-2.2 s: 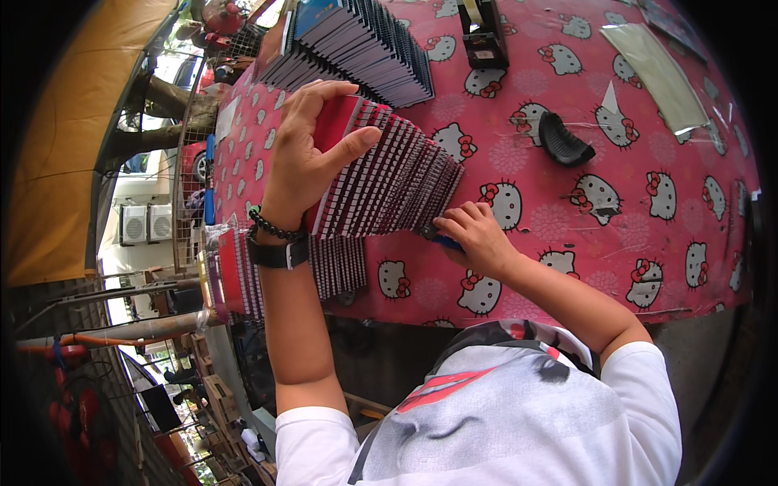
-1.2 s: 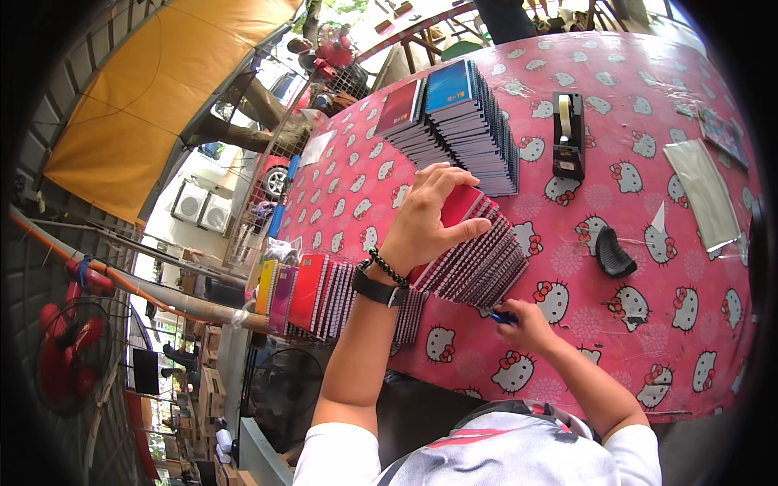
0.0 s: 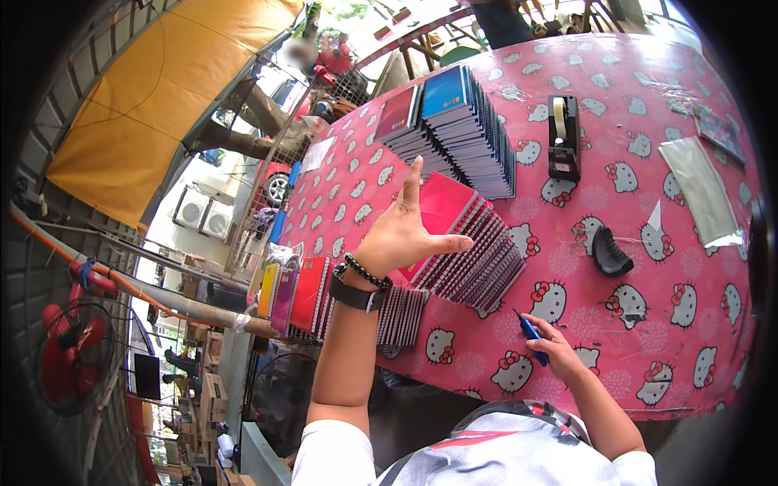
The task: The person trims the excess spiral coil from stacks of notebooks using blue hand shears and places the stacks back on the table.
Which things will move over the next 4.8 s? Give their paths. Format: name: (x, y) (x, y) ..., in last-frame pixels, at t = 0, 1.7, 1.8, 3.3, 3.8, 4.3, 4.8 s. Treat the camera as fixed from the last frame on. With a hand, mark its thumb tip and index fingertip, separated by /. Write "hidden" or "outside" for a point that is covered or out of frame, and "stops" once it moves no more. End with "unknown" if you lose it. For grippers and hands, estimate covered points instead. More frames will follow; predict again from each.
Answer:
blue-handled hand shears: (531, 335) (500, 322) (499, 321) (500, 324) (499, 323) (500, 323) (505, 325)
left hand: (466, 240)/(414, 163) (462, 243)/(433, 171) (462, 243)/(433, 171) unknown
right hand: (528, 343)/(522, 317) (508, 342)/(497, 316) (507, 341)/(496, 317) (508, 340)/(497, 317) (505, 336)/(497, 315) (509, 339)/(499, 315) (501, 325)/(496, 319)

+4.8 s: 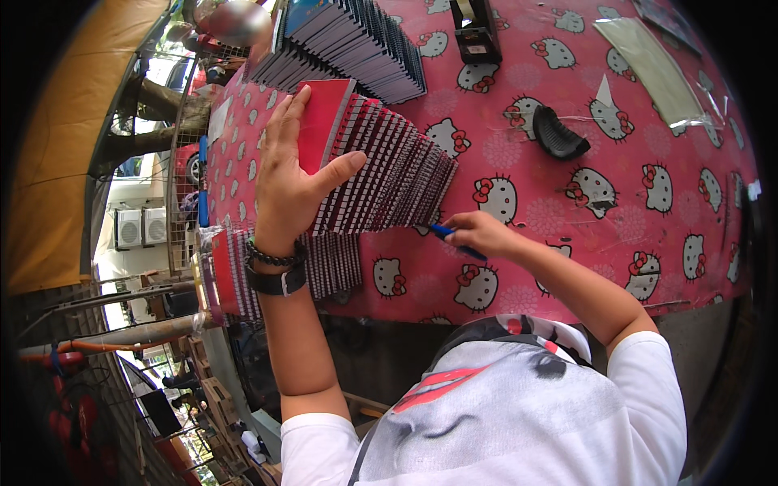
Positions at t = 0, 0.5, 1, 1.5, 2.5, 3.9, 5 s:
blue-handled hand shears: (452, 237) (447, 232) (446, 235) (443, 232) (442, 235) (467, 244) (489, 246)
stack of pink spiral notebooks: hidden (368, 163) (367, 165) (367, 164) (365, 163) (368, 162) (448, 119)
right hand: (447, 238)/(441, 233) (460, 248)/(443, 228) (454, 250)/(444, 225) (450, 243)/(444, 229) (458, 253)/(442, 233) (480, 251)/(476, 219) (473, 165)/(469, 153)

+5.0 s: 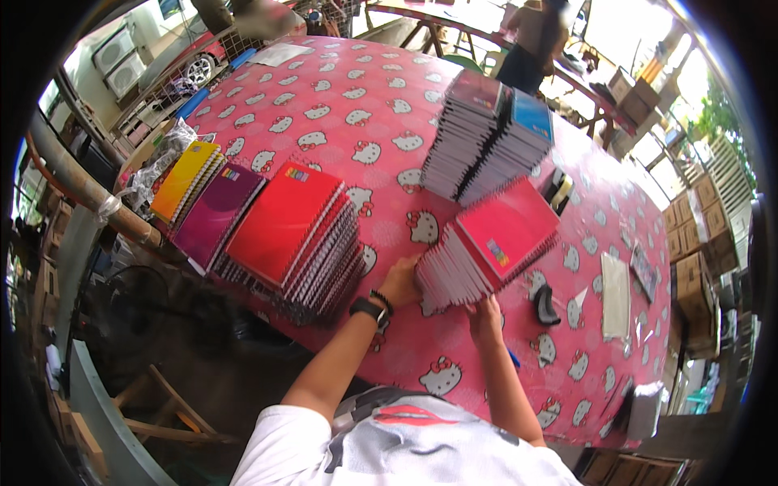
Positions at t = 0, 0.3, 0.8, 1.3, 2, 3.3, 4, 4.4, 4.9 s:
stack of pink spiral notebooks: (489, 247) (481, 241) (404, 190) (374, 174) (361, 138) (400, 112) (405, 114) (395, 118) (404, 85)
left hand: (418, 290)/(428, 259) (418, 295)/(410, 257) (402, 263)/(374, 236) (413, 264)/(384, 246) (394, 213)/(363, 201) (401, 175)/(361, 151) (410, 180)/(367, 149) (409, 184)/(366, 153) (432, 94)/(420, 76)
right hand: (483, 289)/(479, 277) (480, 271)/(469, 262) (426, 212)/(414, 210) (418, 243)/(414, 226) (392, 211)/(395, 197) (404, 199)/(407, 187) (407, 213)/(402, 206) stops

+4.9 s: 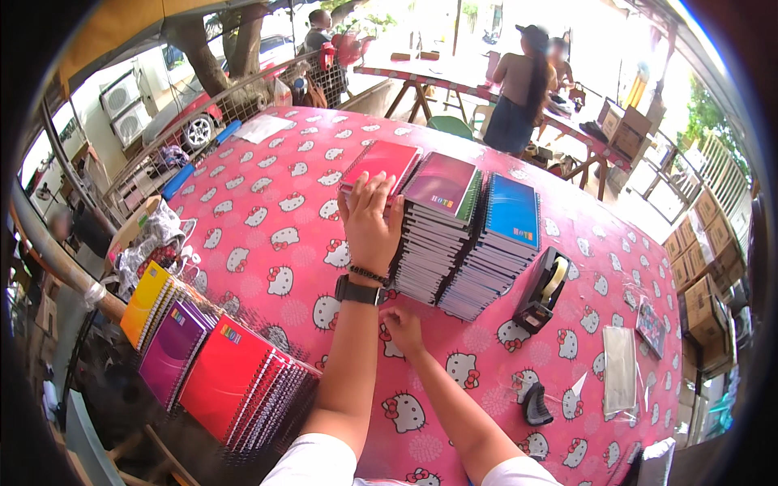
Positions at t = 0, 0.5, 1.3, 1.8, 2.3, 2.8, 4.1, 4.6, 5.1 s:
blue-handled hand shears: (470, 473) (470, 473) (474, 461) outside (269, 379) (271, 484) (269, 480) (277, 473) (281, 468)
stack of pink spiral notebooks: (381, 176) (385, 203) stops
left hand: (402, 198)/(387, 176) (401, 214)/(382, 177) (285, 482)/(280, 474) (262, 442)/(230, 433) (259, 432)/(234, 437) (262, 434)/(238, 435) (258, 443)/(234, 446) (259, 444)/(239, 444) (261, 440)/(243, 437)
right hand: (386, 316)/(382, 312) (402, 346)/(400, 338) (466, 459)/(487, 430) (345, 440)/(345, 420) (263, 325)/(287, 315) (319, 442)/(313, 419) (317, 441)/(308, 423) (317, 440)/(311, 418) (328, 438)/(315, 416)

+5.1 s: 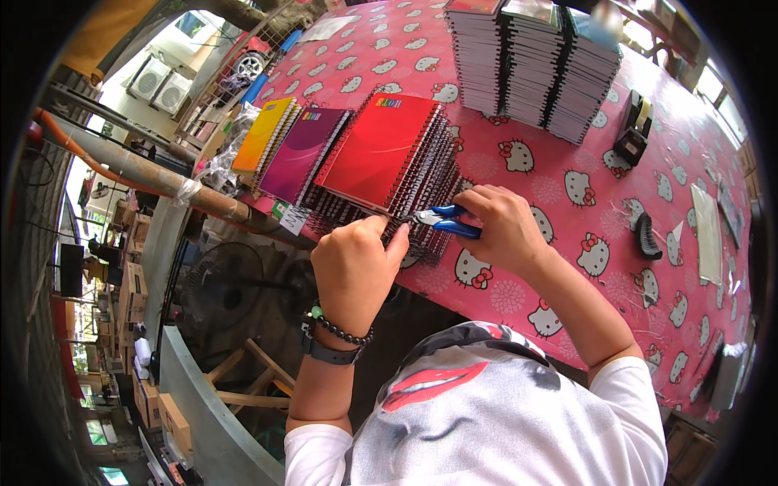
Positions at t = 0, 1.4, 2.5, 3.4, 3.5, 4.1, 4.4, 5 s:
blue-handled hand shears: (444, 219) (476, 215) (505, 237) (517, 239) (517, 238) (455, 234) (444, 236) (446, 238)
bunch of black spiral coil offcuts: (391, 230) (326, 247) hidden hidden hidden hidden hidden hidden
left hand: (404, 228)/(380, 235) (336, 239)/(326, 225) (414, 294)/(402, 276) (416, 289)/(407, 277) (415, 288)/(406, 278) (416, 244)/(403, 232) (413, 241)/(401, 237) (409, 241)/(396, 240)
right hand: (469, 235)/(457, 203) (485, 227)/(484, 199) (503, 246)/(504, 224) (512, 248)/(521, 229) (513, 246)/(522, 228) (466, 250)/(462, 215) (463, 252)/(458, 220) (467, 256)/(462, 225)

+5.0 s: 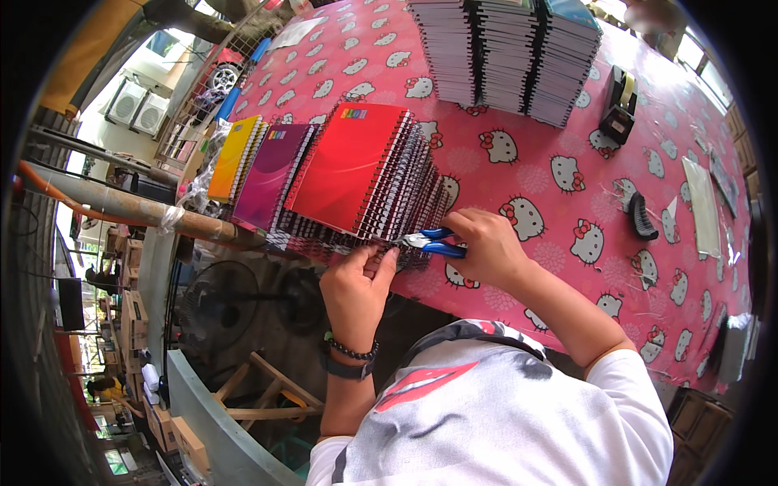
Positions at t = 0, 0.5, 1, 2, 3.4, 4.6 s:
left hand: (392, 251)/(379, 251) (392, 256)/(379, 253) (398, 254)/(388, 254) (397, 255)/(388, 253) (403, 260)/(390, 256) (412, 262)/(401, 255)

